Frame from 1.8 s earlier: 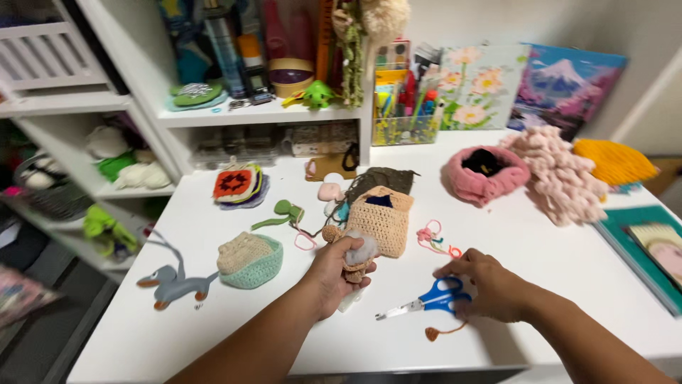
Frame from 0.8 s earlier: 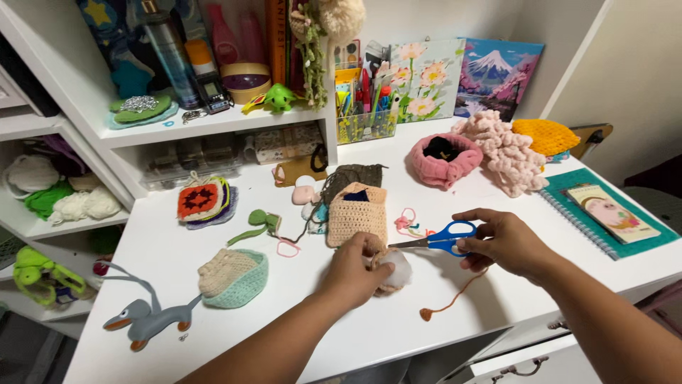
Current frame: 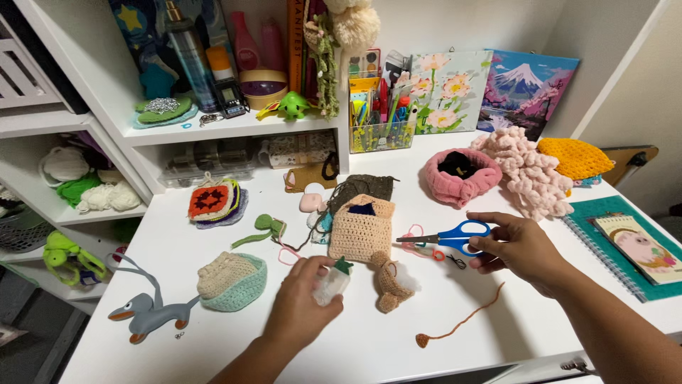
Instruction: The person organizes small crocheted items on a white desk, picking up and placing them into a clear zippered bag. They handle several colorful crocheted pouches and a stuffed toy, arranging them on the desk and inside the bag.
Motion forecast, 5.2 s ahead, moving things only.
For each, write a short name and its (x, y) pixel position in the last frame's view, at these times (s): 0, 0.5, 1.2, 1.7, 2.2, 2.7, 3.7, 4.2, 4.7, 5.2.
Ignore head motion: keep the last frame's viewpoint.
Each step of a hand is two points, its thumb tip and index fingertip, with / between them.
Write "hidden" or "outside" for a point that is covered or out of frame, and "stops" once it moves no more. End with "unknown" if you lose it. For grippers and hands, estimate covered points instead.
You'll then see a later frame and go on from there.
blue-handled scissors: (448, 238) (470, 234) (458, 161) (423, 85) (395, 99) (388, 105) stops
small translucent plastic box: (331, 286) (397, 235) (447, 198) (424, 182) (407, 188) (409, 178) (438, 176) (452, 179) (394, 205) (327, 216)
left hand: (339, 299)/(330, 261) (390, 252)/(380, 222) (419, 236)/(413, 209) (401, 234)/(398, 209) (393, 227)/(391, 218) (394, 226)/(393, 210) (400, 217)/(397, 195) (406, 203)/(400, 177) (389, 219)/(384, 190) (357, 210)/(360, 200)
right hand: (475, 238)/(468, 219) (501, 231)/(493, 216) (489, 154)/(480, 148) (442, 75)/(443, 74) (397, 86)/(399, 80) (391, 95)/(391, 81) (410, 178)/(403, 142) (418, 213)/(410, 170) (390, 223)/(388, 191) (375, 218)/(372, 204)

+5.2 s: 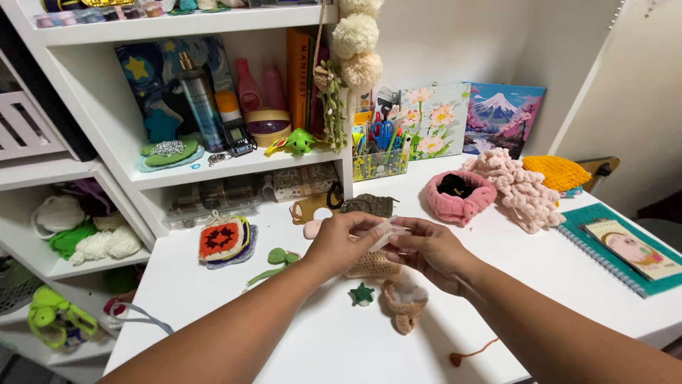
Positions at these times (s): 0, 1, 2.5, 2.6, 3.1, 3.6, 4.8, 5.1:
small translucent plastic box: (385, 235) (369, 226) (374, 216) (370, 219) (270, 248) (227, 291) (218, 291) (218, 291)
light green crocheted sprout: (279, 259) (279, 259) (279, 259) (279, 259) (279, 259) (279, 259) (294, 266) (291, 264)
left hand: (382, 231)/(382, 222) (372, 227)/(372, 221) (356, 214)/(358, 210) (352, 218)/(354, 211) (272, 254)/(263, 238) (223, 294)/(215, 280) (287, 276)/(295, 252) (285, 268)/(289, 262)
right hand: (398, 237)/(391, 225) (383, 217)/(376, 222) (371, 216)/(369, 204) (366, 225)/(363, 210) (335, 259)/(337, 245) (296, 305)/(289, 283) (367, 305)/(359, 279) (364, 309)/(362, 291)

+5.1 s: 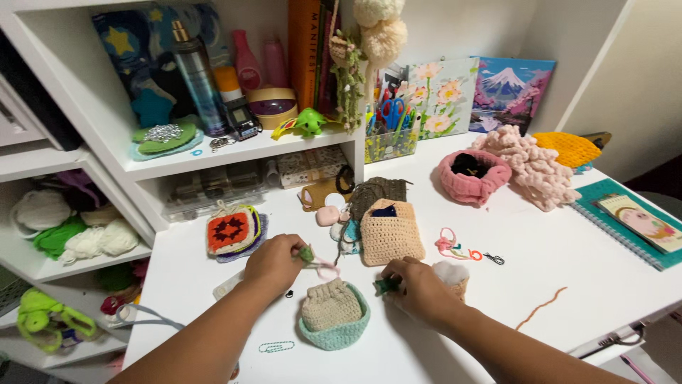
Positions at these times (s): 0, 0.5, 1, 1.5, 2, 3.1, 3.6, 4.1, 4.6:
tan crocheted stuffed toy: (453, 278) (453, 278) (453, 278) (453, 278) (453, 278) (464, 273) (441, 250) (332, 251) (240, 264)
dark green crocheted star piece: (386, 285) (376, 264) (380, 232) (488, 226) (535, 236) (491, 222) (479, 217) (392, 204) (300, 195)
light green crocheted sprout: (306, 255) (295, 225) (347, 210) (370, 202) (426, 200) (474, 232) stops
left hand: (301, 260)/(304, 253) (296, 230)/(291, 225) (350, 213)/(354, 197) (374, 203)/(371, 184) (431, 206)/(423, 198) (457, 291)/(455, 272) (435, 265)/(428, 248) (331, 264)/(327, 249) (246, 276)/(243, 258)
right hand: (390, 299)/(386, 280) (380, 275)/(384, 258) (385, 236)/(373, 208) (485, 225)/(482, 236) (532, 243)/(527, 222) (489, 230)/(479, 215) (475, 227)/(467, 212) (395, 215)/(389, 198) (314, 200)/(308, 190)

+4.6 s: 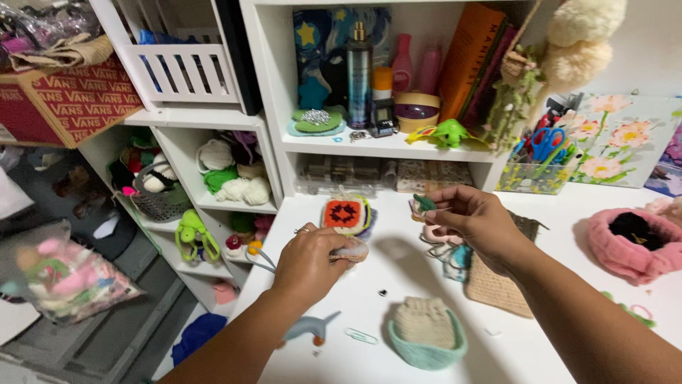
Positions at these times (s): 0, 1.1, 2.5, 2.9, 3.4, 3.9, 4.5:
tan crocheted stuffed toy: (351, 252) (339, 200) (354, 158) (369, 154) (388, 210) (412, 256) (402, 265)
dark green crocheted star piece: (423, 205) (380, 53) outside hidden hidden hidden hidden
left hand: (350, 264)/(351, 247) (325, 205)/(333, 191) (337, 161)/(350, 148) (370, 158)/(365, 144) (388, 194)/(379, 198) (424, 237)/(410, 248) (408, 250)/(399, 238)
right hand: (434, 214)/(429, 202) (385, 63)/(395, 54) outside (388, 168)/(387, 133) (383, 210)/(381, 185) (406, 263)/(403, 225) (415, 273)/(414, 274)

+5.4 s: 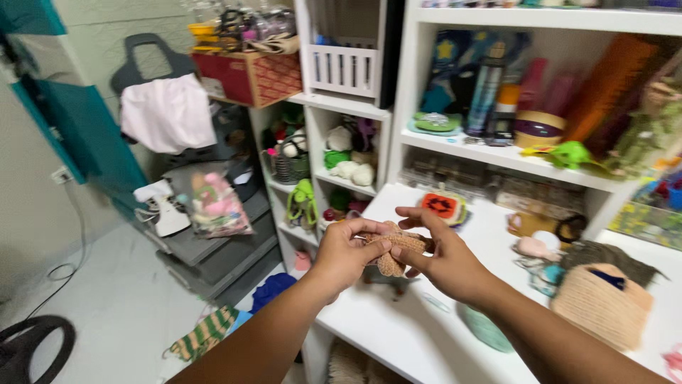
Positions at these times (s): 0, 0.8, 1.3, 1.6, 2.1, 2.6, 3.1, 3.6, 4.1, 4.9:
tan crocheted stuffed toy: (393, 250) (194, 195) (167, 188) (166, 181) (169, 182) (174, 180) (156, 180) (163, 160) (262, 108) (646, 88)
clear zippered bag of crochet items: (211, 202) (211, 202) (211, 202) (211, 202) (220, 197) (213, 200) (226, 202) (196, 187) (276, 195) outside
left hand: (387, 243)/(389, 233) (191, 194)/(196, 180) (168, 187)/(165, 172) (167, 176)/(160, 168) (171, 173)/(166, 172) (174, 173)/(171, 173) (153, 176)/(162, 176) (185, 158)/(185, 164) (271, 115)/(277, 128) outside/(674, 132)
right hand: (397, 251)/(396, 210) (189, 202)/(196, 174) (183, 193)/(177, 169) (220, 179)/(221, 163) (237, 175)/(242, 168) (225, 174)/(228, 174) (230, 161)/(234, 162) (243, 123)/(252, 128) (395, 86)/(402, 89) unknown

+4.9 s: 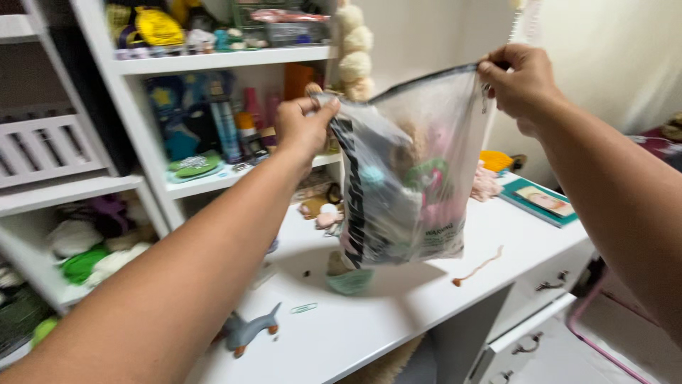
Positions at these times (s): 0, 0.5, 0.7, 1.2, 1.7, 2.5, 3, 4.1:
tan crocheted stuffed toy: (313, 93) (337, 79) (346, 73) (367, 61) (478, 92) (369, 107) (348, 112) (437, 124)
clear zippered bag of crochet items: (405, 176) (411, 188) (407, 188) (411, 188) (450, 182) (472, 173) (464, 175) (447, 189)
left hand: (338, 99)/(334, 111) (358, 131)/(351, 143) (352, 139)/(347, 153) (379, 89)/(383, 77) (488, 123)/(480, 117) (384, 134)/(375, 132) (361, 137)/(354, 135) (438, 125)/(433, 102)
right hand: (477, 64)/(477, 69) (481, 114)/(478, 117) (478, 122)/(475, 118) (488, 121)/(483, 117) (491, 121)/(487, 120) (490, 122)/(486, 121) (468, 113)/(471, 93) (451, 173)/(446, 168)

